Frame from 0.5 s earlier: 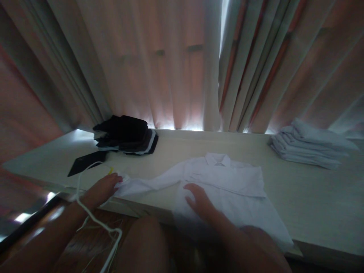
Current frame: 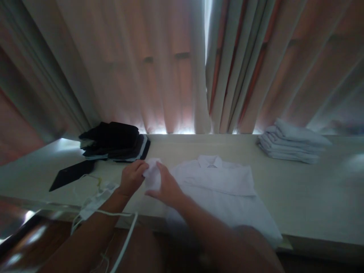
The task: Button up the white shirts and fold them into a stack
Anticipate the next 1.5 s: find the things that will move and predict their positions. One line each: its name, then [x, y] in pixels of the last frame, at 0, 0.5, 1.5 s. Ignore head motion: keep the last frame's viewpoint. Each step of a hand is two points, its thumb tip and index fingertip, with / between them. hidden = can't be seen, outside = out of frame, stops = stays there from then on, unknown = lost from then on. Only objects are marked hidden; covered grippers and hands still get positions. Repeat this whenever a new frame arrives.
left hand: [143, 169]/[148, 168] [198, 164]/[198, 153] [179, 178]/[176, 180]
right hand: [146, 194]/[156, 164] [224, 163]/[219, 162] [247, 182]/[250, 174]

